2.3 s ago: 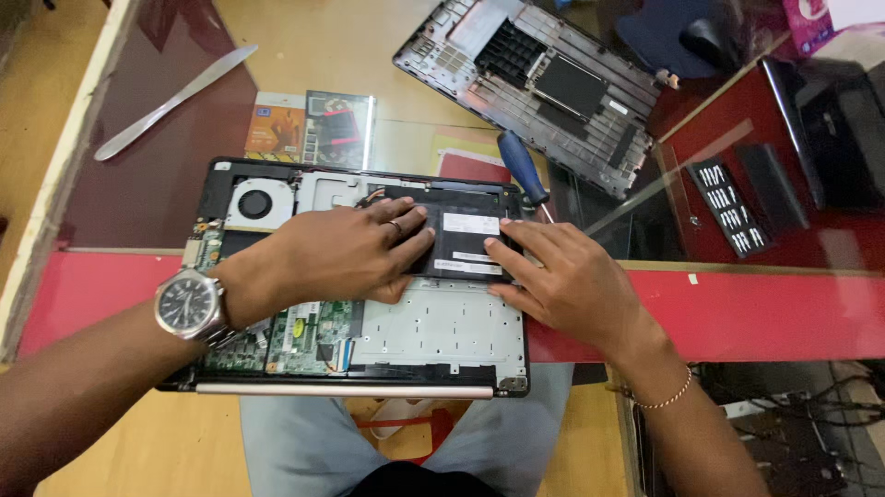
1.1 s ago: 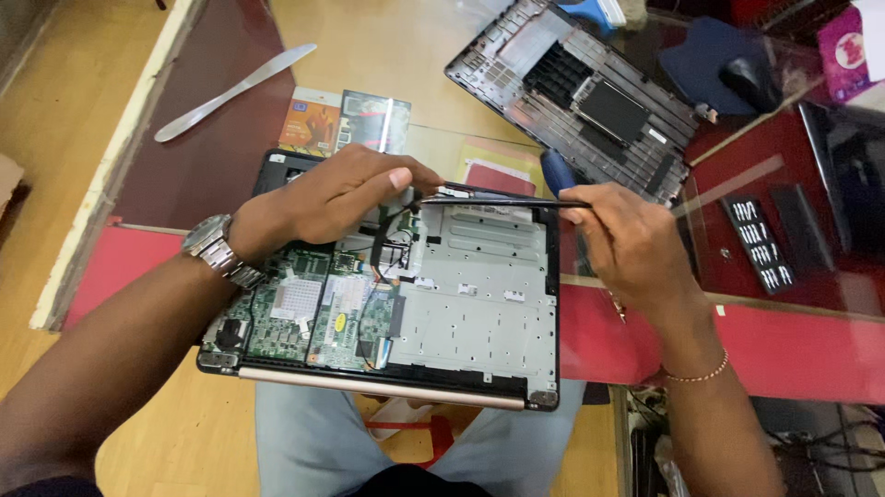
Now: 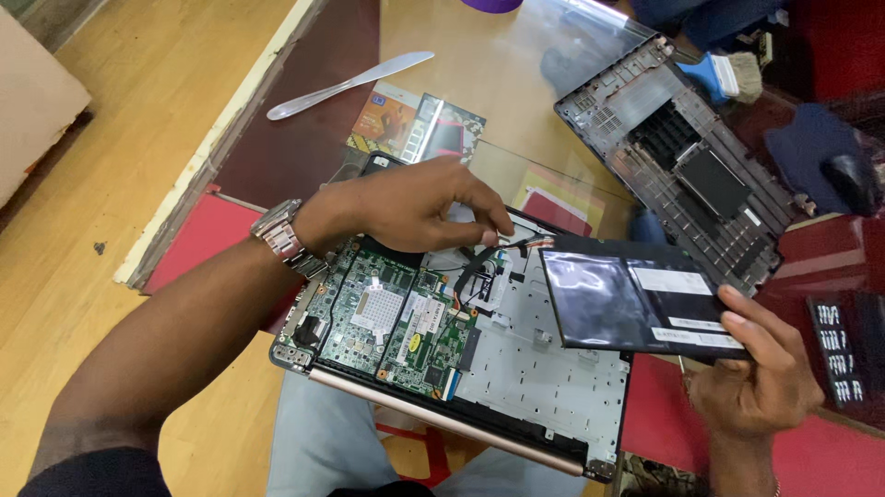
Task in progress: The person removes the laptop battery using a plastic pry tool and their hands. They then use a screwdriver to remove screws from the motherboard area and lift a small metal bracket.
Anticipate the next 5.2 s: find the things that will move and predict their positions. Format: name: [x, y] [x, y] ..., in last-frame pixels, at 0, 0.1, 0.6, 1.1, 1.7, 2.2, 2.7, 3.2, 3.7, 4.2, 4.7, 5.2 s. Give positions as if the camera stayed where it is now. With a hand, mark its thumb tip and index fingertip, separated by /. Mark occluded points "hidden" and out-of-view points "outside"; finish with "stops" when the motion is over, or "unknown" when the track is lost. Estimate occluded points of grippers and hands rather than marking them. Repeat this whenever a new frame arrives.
black laptop battery: [639, 298] [641, 299] [643, 294] [586, 294] [568, 292] stops
blue-handled screwdriver: [650, 237] [650, 237] [650, 237] [650, 237] [650, 237] [668, 274] [758, 430] [621, 366] [680, 361] [754, 367] [671, 318] [667, 311]
silver butter knife: [351, 84] [351, 84] [351, 84] [351, 84] [351, 84] [351, 84] [351, 84] [351, 84] [351, 84] [351, 84] [371, 71] [347, 72]
left hand: [493, 235]/[507, 243] [489, 235]/[512, 239] [482, 240]/[490, 228] [441, 330]/[438, 302] [452, 337]/[452, 305] [445, 340]/[449, 307] [448, 349]/[446, 308] [444, 347]/[453, 297] [447, 345]/[454, 298] [445, 290]/[457, 238] [383, 76]/[355, 78] [378, 71]/[361, 84]
right hand: [736, 356]/[732, 321] [744, 359]/[734, 324] [736, 345]/[732, 312] [648, 351]/[655, 322] [655, 354]/[650, 334] [663, 275]/[674, 279] [731, 406]/[724, 369] [565, 358]/[548, 348] [648, 350]/[616, 342] [721, 339]/[727, 315] [675, 298]/[652, 286] [668, 283]/[653, 286]

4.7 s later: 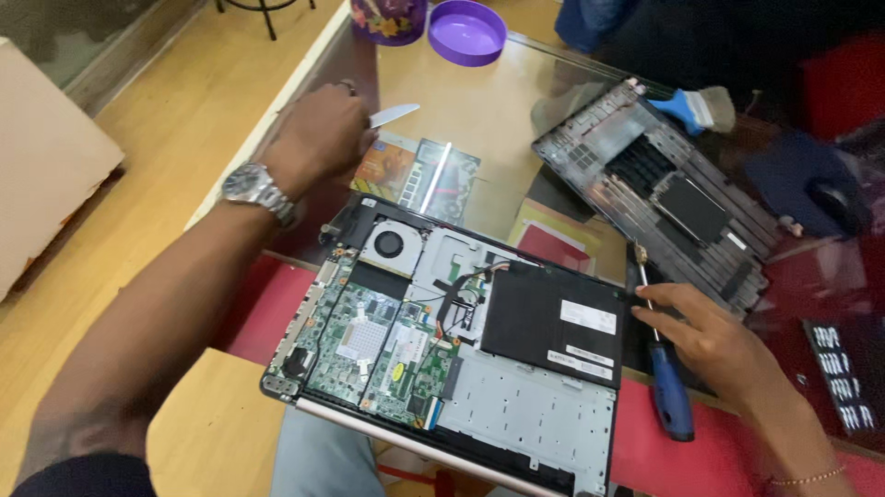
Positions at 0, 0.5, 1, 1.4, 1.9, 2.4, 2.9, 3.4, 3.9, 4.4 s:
silver butter knife: [362, 126] [342, 128] [455, 193] [497, 312] [627, 336] [581, 377] [529, 373] [523, 377] [525, 386] [537, 380]
left hand: [374, 129]/[349, 132] [369, 125]/[354, 137] [465, 184]/[465, 189] [512, 279]/[508, 282] [458, 277]/[478, 224] [429, 339]/[464, 321] [432, 333]/[431, 343] [435, 331]/[425, 338] stops
right hand: [664, 325]/[639, 313] [656, 310]/[641, 313] [638, 256]/[637, 246] [510, 259]/[501, 242] [551, 342]/[549, 333] [485, 366]/[487, 346] [480, 358]/[478, 350] [477, 360]/[465, 353] [472, 364]/[458, 353] [478, 365]/[465, 342]

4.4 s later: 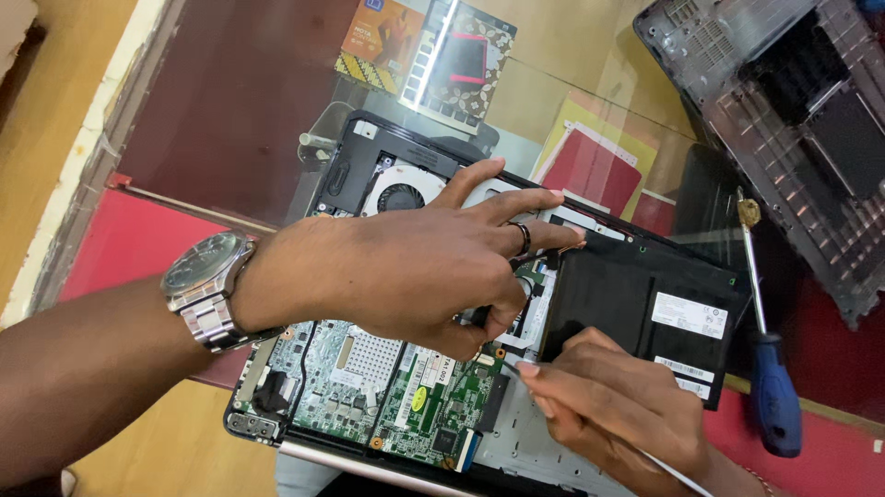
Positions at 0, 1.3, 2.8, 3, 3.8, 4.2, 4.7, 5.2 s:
silver butter knife: [636, 447] [610, 477] [680, 400] [678, 326] [670, 405] [693, 357] [790, 415] [815, 457]
left hand: [471, 335]/[455, 340] [473, 332]/[456, 336] [466, 336]/[495, 322] [452, 310]/[498, 284] [455, 328]/[494, 299] [462, 324]/[505, 303] [469, 311]/[484, 330] [476, 300]/[482, 309]
right hand: [540, 399]/[522, 366] [523, 409]/[511, 365] [506, 362]/[487, 344] [490, 333]/[476, 327] [479, 360]/[467, 341] [538, 345]/[520, 327] [640, 343]/[619, 332] [640, 393]/[626, 363]

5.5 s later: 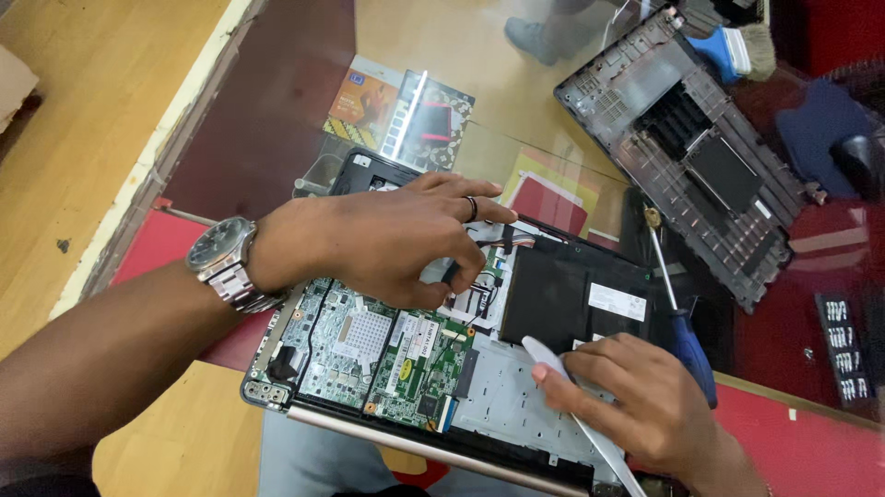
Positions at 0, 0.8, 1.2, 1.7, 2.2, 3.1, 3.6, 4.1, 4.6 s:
black laptop battery: [577, 304] [602, 315] [609, 323] [609, 327] [686, 158] [615, 32] [626, 76] stops
silver butter knife: [597, 435] [783, 434] [779, 442] [773, 442] [801, 446] [803, 440] [784, 429] [787, 445] [721, 317]
left hand: [441, 296]/[439, 296] [547, 369]/[631, 252] [547, 373]/[651, 264] [618, 284]/[656, 252] [708, 97]/[718, 75] outside [604, 46]/[606, 32] [596, 58]/[583, 45] [449, 254]/[451, 235]
right hand: [549, 395]/[540, 368] [749, 337]/[756, 301] [737, 339]/[743, 302] [755, 338]/[736, 304] [794, 345]/[777, 306] [786, 345]/[773, 307] [771, 343]/[758, 300] [788, 362]/[760, 289] [668, 245]/[676, 211]

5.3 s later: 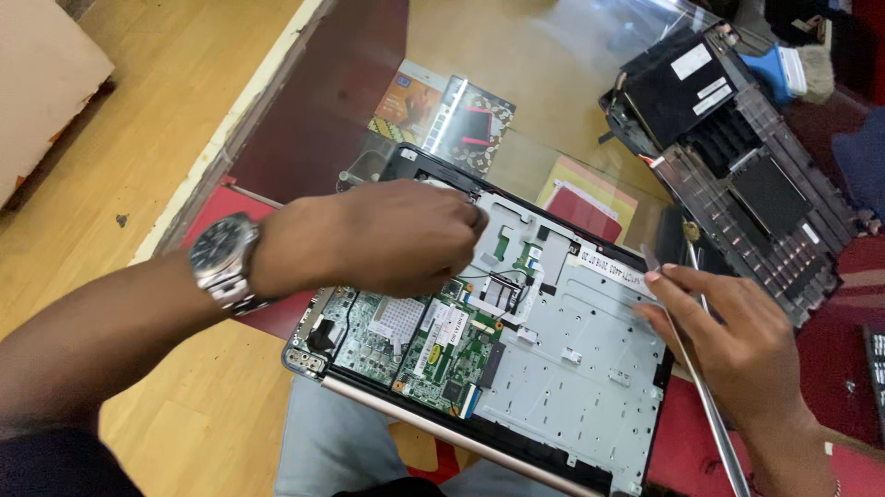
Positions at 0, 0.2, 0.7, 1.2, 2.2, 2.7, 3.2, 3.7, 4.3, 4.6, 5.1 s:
silver butter knife: [694, 376] [688, 376] [667, 387] [627, 369] [586, 371] stops
thin black antenna wire: [484, 277] [484, 277] [484, 277] [484, 277] hidden hidden hidden hidden [462, 279] [481, 275] [495, 273]
left hand: [436, 257]/[413, 267] [448, 260]/[426, 267] [447, 264]/[442, 265] [454, 273]/[441, 260] [422, 294]/[434, 277] [418, 291]/[434, 277] [417, 290]/[435, 280] [416, 290]/[431, 287] [420, 293]/[425, 289] [421, 294]/[425, 285] [409, 414]/[417, 378]
right hand: [638, 309]/[650, 281] [635, 313]/[646, 285] [623, 319]/[622, 295] [612, 298]/[596, 296] [452, 282]/[453, 274] [445, 270]/[454, 276] [453, 268]/[460, 265] [453, 268]/[463, 274] [460, 281]/[463, 276] [508, 307]/[507, 282] [541, 308]/[528, 284]

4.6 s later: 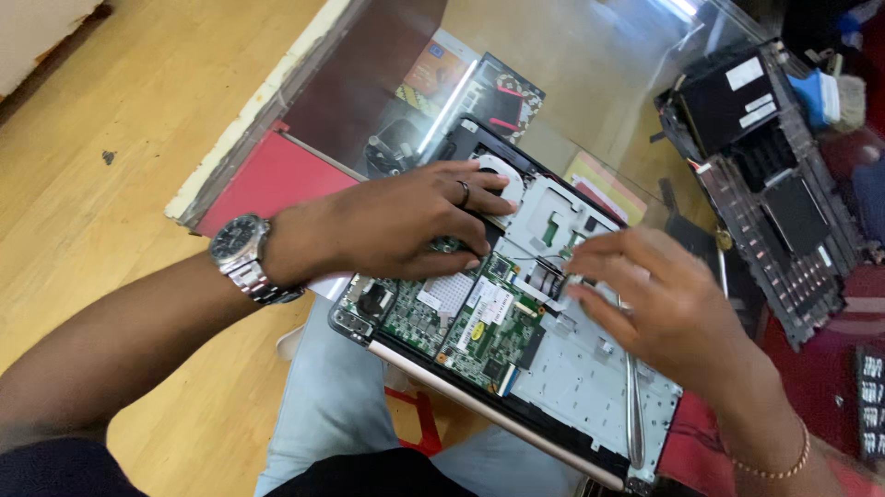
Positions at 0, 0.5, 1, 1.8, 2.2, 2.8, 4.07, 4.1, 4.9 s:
thin black antenna wire: [532, 258] [543, 258] [550, 268] [521, 243] [563, 325] [563, 325] [595, 359] [592, 357] [589, 386]
left hand: [476, 269]/[477, 261] [465, 387]/[474, 352] [479, 396]/[475, 368] [488, 421]/[484, 377] [491, 427]/[502, 390] [511, 411]/[505, 388] [563, 418]/[556, 424] [557, 414]/[550, 418] [510, 394]/[506, 392]
right hand: [561, 292]/[566, 268] [589, 297]/[584, 272] [563, 278]/[568, 271] [539, 390]/[537, 375] [572, 414]/[572, 398] [668, 450]/[678, 437] [659, 457]/[662, 448] [658, 457]/[662, 447] [557, 472]/[570, 444]

